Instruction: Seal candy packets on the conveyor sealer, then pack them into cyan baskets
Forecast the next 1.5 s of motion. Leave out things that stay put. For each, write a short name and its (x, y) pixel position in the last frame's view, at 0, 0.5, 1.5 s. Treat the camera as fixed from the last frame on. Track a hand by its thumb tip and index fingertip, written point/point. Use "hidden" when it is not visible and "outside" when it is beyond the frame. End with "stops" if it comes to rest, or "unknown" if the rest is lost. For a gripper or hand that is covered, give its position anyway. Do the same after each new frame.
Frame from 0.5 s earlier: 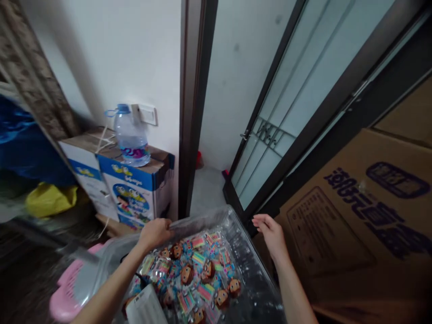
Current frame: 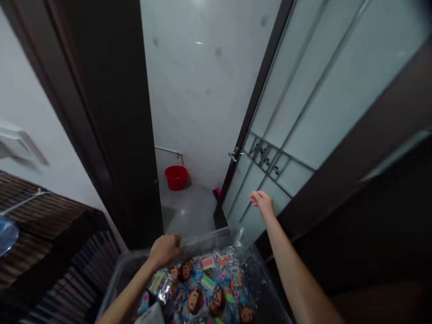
clear plastic bin of candy packets: (196, 286) (216, 221) (170, 159)
left hand: (177, 248)/(176, 249) (205, 200)/(205, 201) (159, 155)/(158, 158)
right hand: (252, 190)/(251, 194) (245, 177)/(250, 176) (149, 136)/(147, 138)

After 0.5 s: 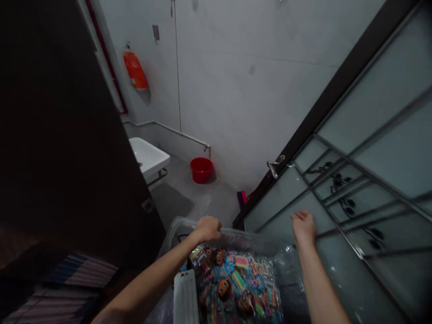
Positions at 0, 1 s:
clear plastic bin of candy packets: (226, 281) (188, 159)
left hand: (216, 235)/(217, 234) (176, 153)/(176, 155)
right hand: (288, 211)/(297, 208) (168, 129)/(166, 131)

